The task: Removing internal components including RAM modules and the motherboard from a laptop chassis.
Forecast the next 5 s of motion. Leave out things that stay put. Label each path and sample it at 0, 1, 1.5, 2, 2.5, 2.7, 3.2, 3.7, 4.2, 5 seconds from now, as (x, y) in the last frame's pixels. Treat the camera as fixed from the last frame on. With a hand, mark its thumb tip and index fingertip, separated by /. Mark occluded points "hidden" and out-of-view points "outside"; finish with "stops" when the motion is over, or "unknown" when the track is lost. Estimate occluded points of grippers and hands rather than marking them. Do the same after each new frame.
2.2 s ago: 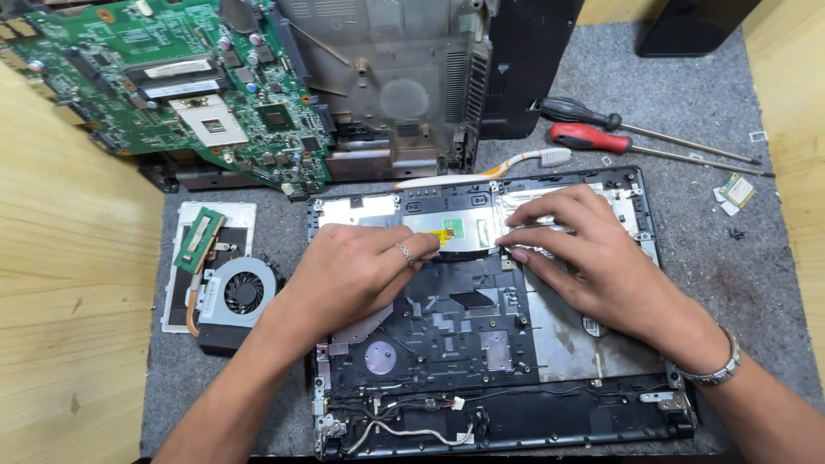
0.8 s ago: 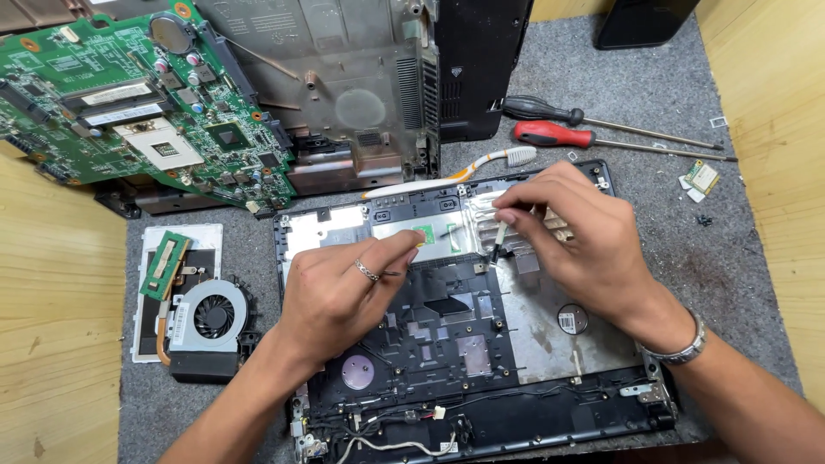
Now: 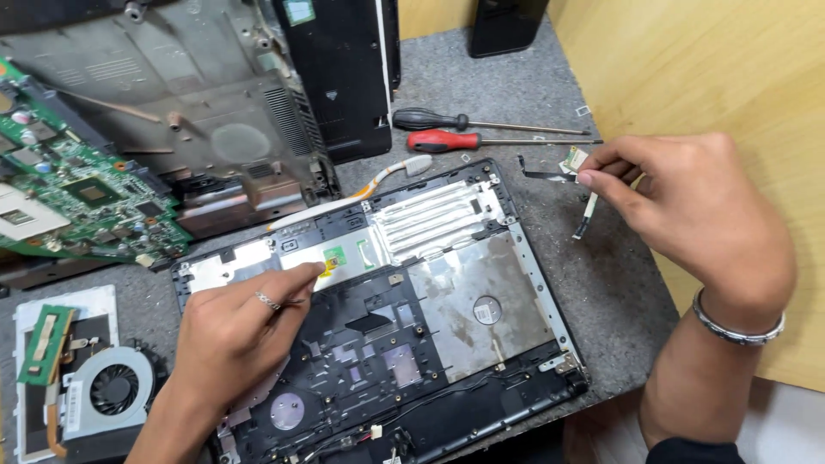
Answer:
black laptop palmrest chassis: (387, 329) (390, 337) (398, 336) (401, 338) (399, 334) stops
black and white ribbon cable: (583, 184) hidden hidden hidden (541, 195) stops
left hand: (300, 285)/(313, 272) (297, 291)/(304, 265) (305, 308)/(321, 280) (268, 277)/(279, 251) (284, 279)/(283, 261) (292, 297)/(300, 275) (291, 295)/(300, 277) (288, 293)/(297, 283) (297, 297)/(304, 284) (303, 299)/(304, 280)
right hand: (584, 181)/(592, 175) (461, 246)/(464, 233) (471, 258)/(478, 257) (430, 248)/(430, 235) (399, 266)/(380, 243) (402, 258)/(380, 237) (405, 265)/(375, 240) (405, 264)/(388, 250) (402, 266)/(388, 250) (406, 272)/(369, 252)

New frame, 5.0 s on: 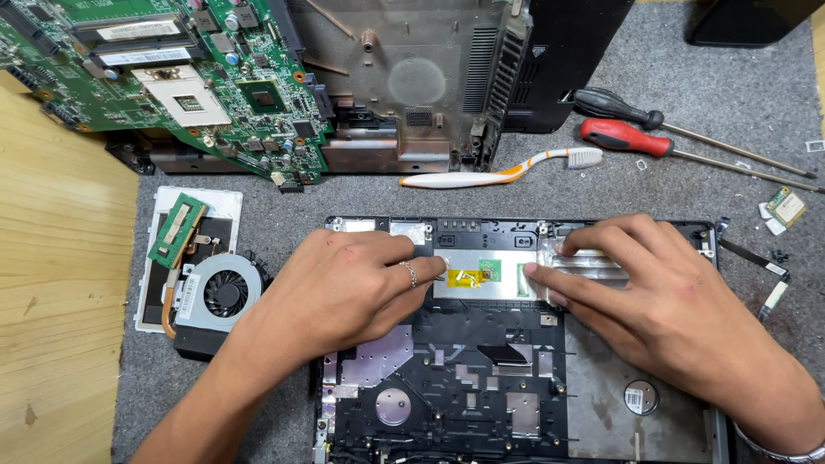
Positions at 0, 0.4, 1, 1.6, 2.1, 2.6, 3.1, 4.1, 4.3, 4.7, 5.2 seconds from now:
small red precision screwdriver: hidden (414, 280) (430, 293) (454, 297) (454, 318) (461, 328) (414, 287) hidden hidden hidden (370, 189)
left hand: (429, 285)/(435, 263) (441, 289)/(480, 272) (456, 303)/(485, 277) (465, 301)/(462, 272) (437, 288)/(459, 280) (451, 288)/(462, 282) (417, 290)/(425, 259) (429, 283)/(425, 268) (436, 287)/(426, 265) (420, 262)/(420, 249) (360, 200)/(369, 189)
right hand: (561, 303)/(527, 265) (556, 297)/(525, 266) (558, 292)/(530, 265) (540, 306)/(534, 275) (534, 300)/(536, 273) (534, 304)/(537, 273) (530, 295)/(535, 270) (529, 296)/(528, 268) (530, 294)/(529, 268) (532, 292)/(529, 267) (539, 305)/(508, 277)

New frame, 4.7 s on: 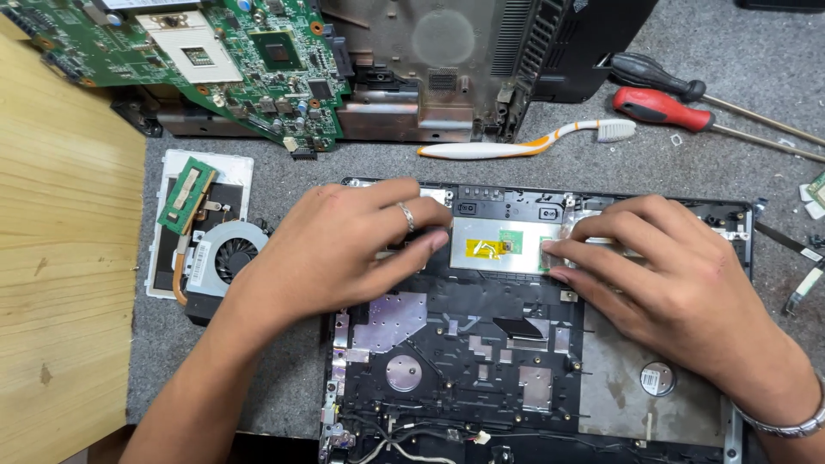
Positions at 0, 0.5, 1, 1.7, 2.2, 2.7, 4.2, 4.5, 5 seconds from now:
small red precision screwdriver: hidden (392, 158) (384, 150) (355, 148) (293, 193) hidden hidden hidden hidden
left hand: (440, 237)/(440, 224) (381, 169)/(390, 158) (372, 161)/(379, 153) (344, 159)/(366, 174) (330, 153)/(337, 161) (343, 152)/(341, 157) (308, 197)/(341, 180) (326, 188)/(343, 176) (370, 194)/(339, 177)
right hand: (555, 271)/(553, 245) (562, 285)/(531, 255) (563, 277)/(537, 259) (564, 278)/(548, 260) (563, 287)/(559, 269) (566, 297)/(567, 283) (572, 291)/(569, 280) (573, 295)/(565, 283) (590, 294)/(574, 278)

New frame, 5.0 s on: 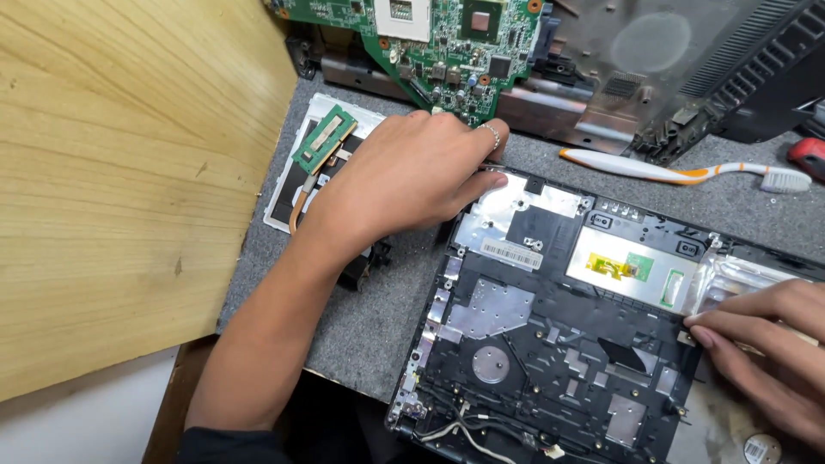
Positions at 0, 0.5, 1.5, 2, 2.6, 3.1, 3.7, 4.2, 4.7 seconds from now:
small red precision screwdriver: hidden (498, 163) (511, 161) (509, 160) (517, 157) (514, 155) hidden hidden hidden
left hand: (497, 181)/(470, 156) (502, 173)/(493, 136) (500, 171)/(504, 139) (500, 171)/(516, 140) (508, 168)/(514, 143) (505, 169)/(508, 144) (503, 169)/(505, 142) (504, 170)/(516, 138) (505, 168)/(526, 130)
right hand: (705, 342)/(688, 321) (708, 327)/(696, 310) (703, 309)/(725, 339) (711, 330)/(702, 324) (447, 463)/(406, 405) outside/(479, 416) (534, 463)/(521, 431) (508, 462)/(508, 427) (435, 401)/(447, 397)

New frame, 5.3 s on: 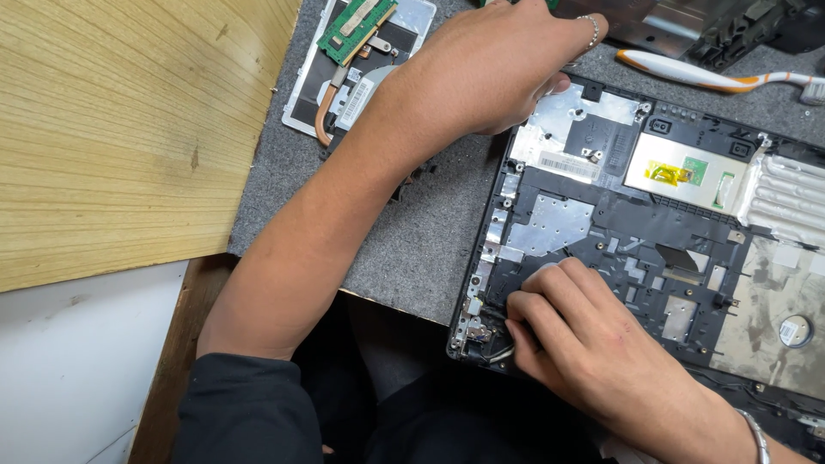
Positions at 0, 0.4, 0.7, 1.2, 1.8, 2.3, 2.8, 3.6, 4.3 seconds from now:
small red precision screwdriver: hidden hidden hidden hidden hidden hidden hidden (473, 296) (449, 330)
left hand: (552, 83)/(578, 38) (552, 84)/(574, 37) (551, 86)/(576, 40) (551, 85)/(579, 34) (552, 83)/(576, 40) (553, 80)/(583, 40) (553, 78)/(579, 35) (484, 310)/(492, 293) (456, 342)/(466, 318)
right hand: (511, 313)/(517, 312) (493, 325)/(509, 311) (482, 314)/(496, 299) (484, 303)/(495, 296) (498, 314)/(506, 310) (500, 306)/(516, 313) (497, 320)/(515, 320) (513, 316)/(529, 317) (512, 313)/(528, 313)

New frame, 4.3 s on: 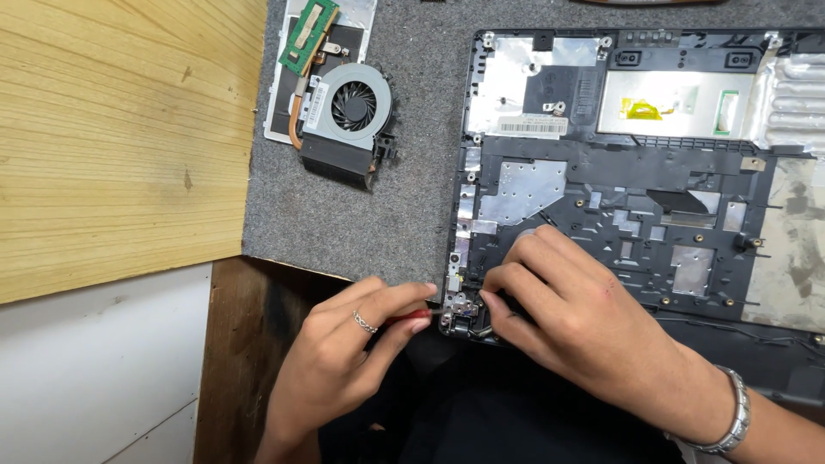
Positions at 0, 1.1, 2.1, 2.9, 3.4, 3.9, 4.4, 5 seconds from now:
small red precision screwdriver: (415, 313) (425, 311) (440, 317) (444, 318) (440, 307) (462, 299) (455, 305) (465, 295)
left hand: (424, 323)/(431, 300) (411, 332)/(422, 318) (451, 347)/(439, 338) (453, 336)/(452, 335) (437, 332)/(441, 325) (471, 323)/(466, 315) (469, 331)/(457, 325) (481, 320)/(471, 309)

